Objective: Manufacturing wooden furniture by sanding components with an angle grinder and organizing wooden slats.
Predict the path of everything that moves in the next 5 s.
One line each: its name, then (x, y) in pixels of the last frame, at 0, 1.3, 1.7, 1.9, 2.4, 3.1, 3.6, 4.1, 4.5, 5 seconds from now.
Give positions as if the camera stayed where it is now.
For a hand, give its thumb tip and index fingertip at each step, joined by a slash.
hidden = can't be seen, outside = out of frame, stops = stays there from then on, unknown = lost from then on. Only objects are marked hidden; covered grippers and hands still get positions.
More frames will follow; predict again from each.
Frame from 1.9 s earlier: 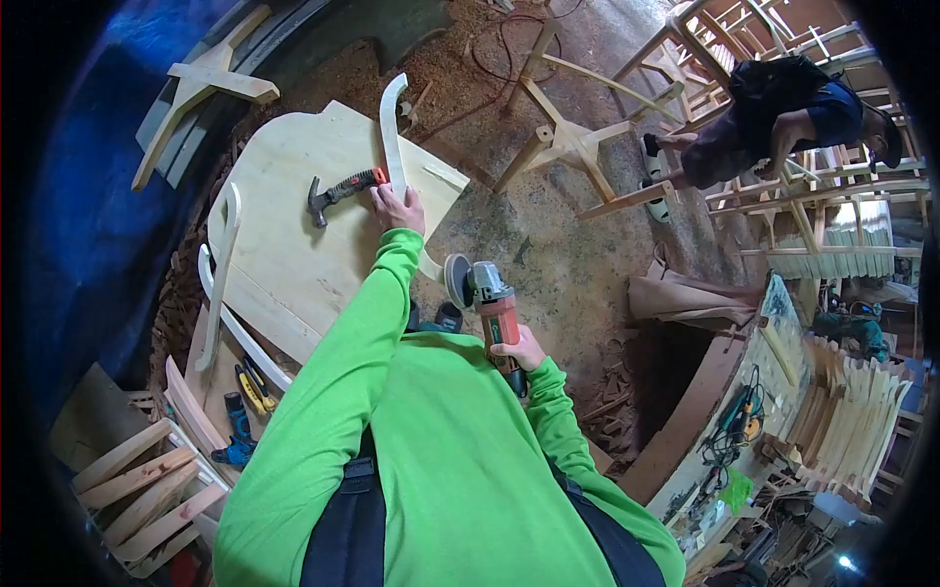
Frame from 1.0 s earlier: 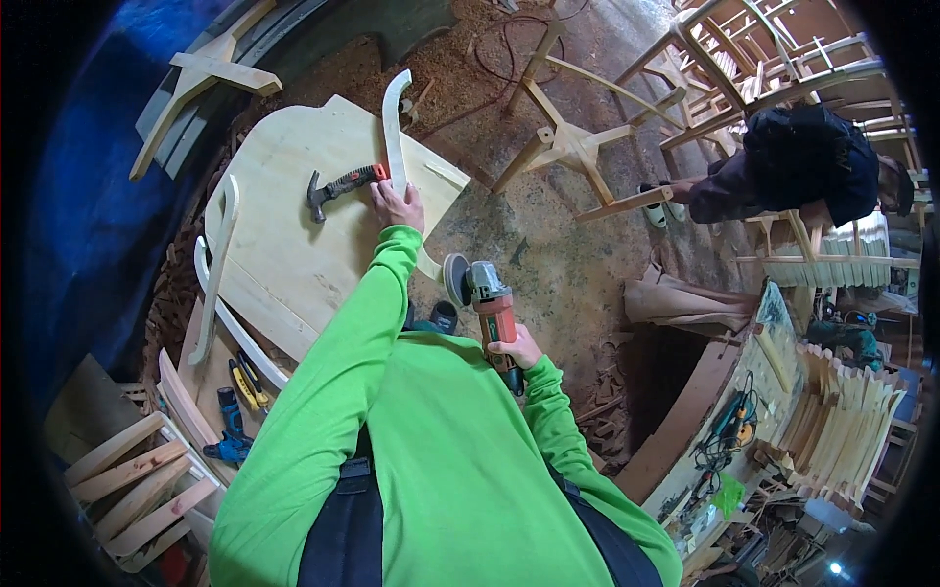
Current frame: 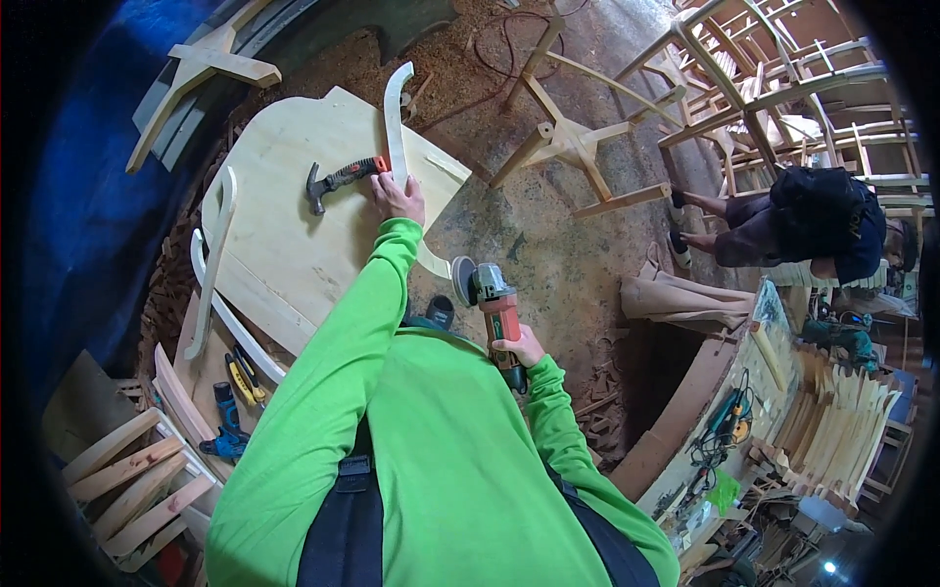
right hand: (494, 344)/(496, 333) (493, 338)/(493, 329) (493, 340)/(493, 328) (492, 338)/(491, 327) (494, 338)/(492, 327) (498, 348)/(497, 337) (483, 345)/(483, 331) (485, 346)/(484, 332) (477, 348)/(478, 335) (473, 347)/(474, 332)

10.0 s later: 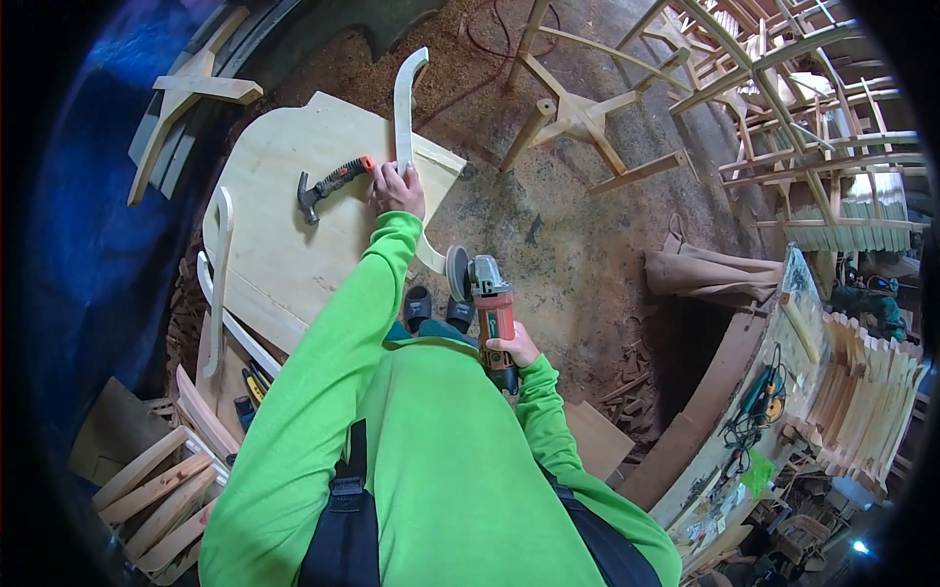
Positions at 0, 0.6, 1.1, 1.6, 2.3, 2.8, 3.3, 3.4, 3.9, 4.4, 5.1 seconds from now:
red angle grinder with sanding disc: (493, 308) (504, 308) (493, 310) (493, 308) (539, 340) (566, 358) (582, 351) (585, 345) (589, 313) (573, 276) (537, 298)
left hand: (409, 164)/(397, 166) (407, 165)/(396, 168) (408, 165)/(395, 167) (408, 165)/(395, 168) (401, 201)/(387, 188) (439, 262)/(415, 227) (442, 258)/(414, 223) (443, 259)/(413, 222) (439, 254)/(413, 224) (410, 269)/(389, 238) (424, 207)/(411, 202)
right hand: (488, 342)/(487, 328) (496, 342)/(494, 327) (487, 341)/(487, 327) (488, 344)/(486, 328) (528, 355)/(530, 351) (556, 370)/(551, 367) (572, 364)/(567, 360) (574, 360)/(568, 357) (580, 328)/(579, 327) (565, 297)/(565, 293) (530, 328)/(532, 315)

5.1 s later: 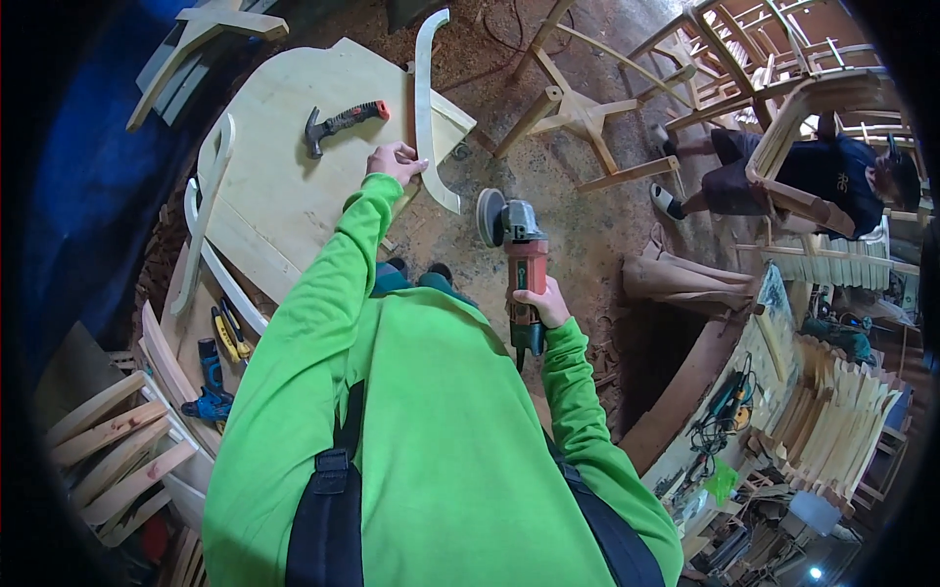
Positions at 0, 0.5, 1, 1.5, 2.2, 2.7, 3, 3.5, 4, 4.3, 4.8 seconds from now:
red angle grinder with sanding disc: (526, 264) (504, 254) (505, 254) (500, 255) (572, 285) (632, 247) (616, 246) (592, 288) hidden hidden hidden
curved pale wooden piece: (423, 112) (422, 112) (422, 116) (420, 116) (419, 101) (418, 101) (418, 101) (417, 101) (278, 235) (205, 305) (199, 302)
left hand: (426, 163)/(414, 157) (425, 165)/(413, 159) (424, 166)/(412, 161) (424, 166)/(412, 161) (416, 197)/(413, 180) (513, 296)/(515, 282) (546, 309)/(544, 323) (430, 176)/(394, 159) (302, 331)/(280, 325) (252, 352)/(234, 359) (212, 431)/(209, 433)
right hand: (516, 293)/(518, 281) (497, 280)/(497, 270) (501, 277)/(499, 271) (498, 279)/(495, 275) (559, 303)/(556, 296) (622, 252)/(611, 242) (599, 250)/(580, 240) (594, 285)/(578, 276) unknown

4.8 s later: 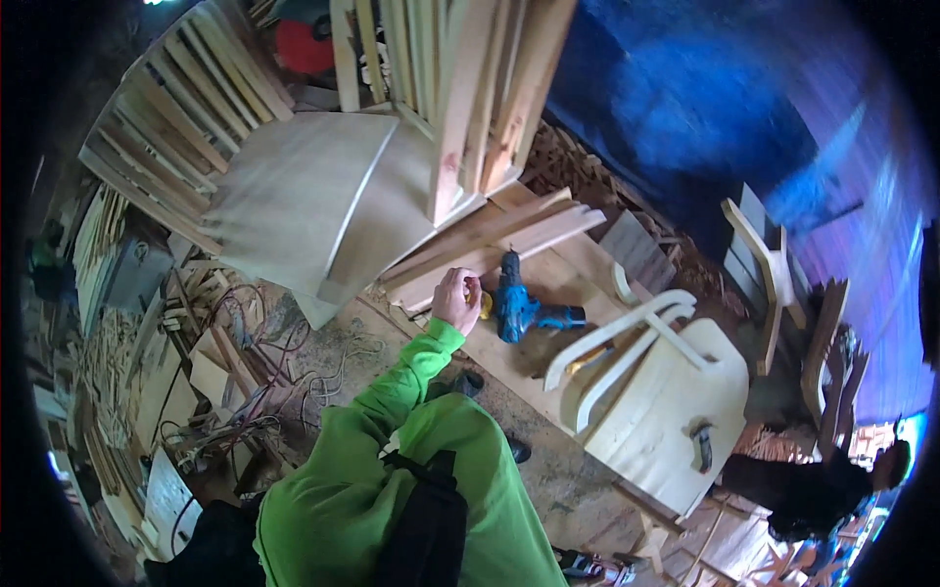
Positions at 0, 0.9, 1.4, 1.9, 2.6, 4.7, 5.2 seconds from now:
red angle grinder with sanding disc: hidden (586, 547) (568, 555) (578, 566) (569, 575) outside outside
left hand: (478, 283)/(475, 278) (554, 538)/(538, 538) (529, 529)/(519, 528) (536, 532)/(534, 537) (556, 549)/(542, 551) outside outside

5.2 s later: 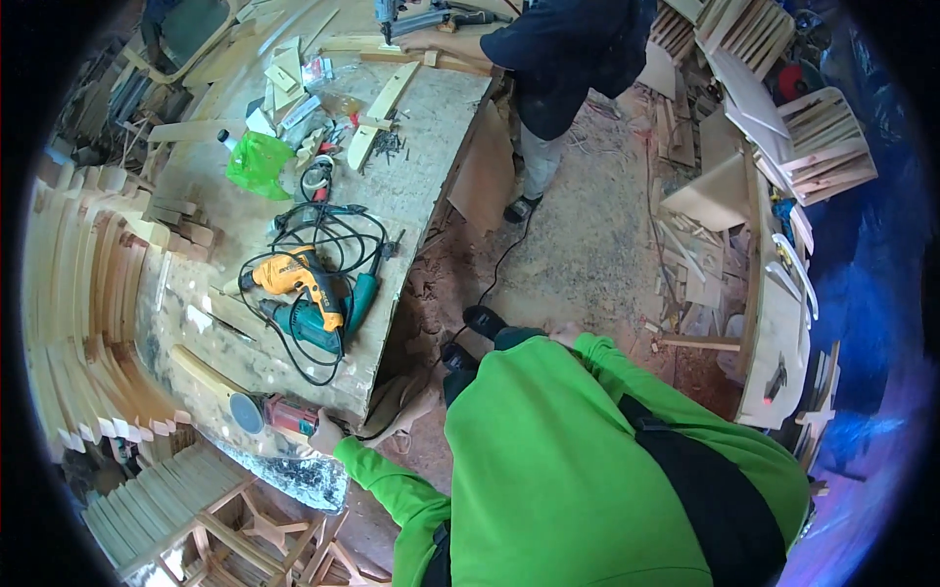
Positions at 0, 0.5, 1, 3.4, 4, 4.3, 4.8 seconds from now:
red angle grinder with sanding disc: (284, 417) (276, 394) (275, 396) hidden hidden hidden hidden
claw hammer with black and orange handle: (775, 382) (775, 382) (775, 382) (775, 382) (761, 387) (751, 390) (766, 373)
left hand: (323, 408)/(323, 426) (311, 391)/(306, 416) (318, 399)/(306, 420) (759, 241)/(758, 240) (778, 244)/(776, 242) (776, 276)/(775, 274) (745, 206)/(744, 204)
right hand: (548, 337)/(550, 338) (553, 353)/(556, 353) (548, 341)/(550, 341) (752, 366)/(752, 369) (750, 386)/(754, 405) (743, 385)/(740, 400) (764, 365)/(762, 381)

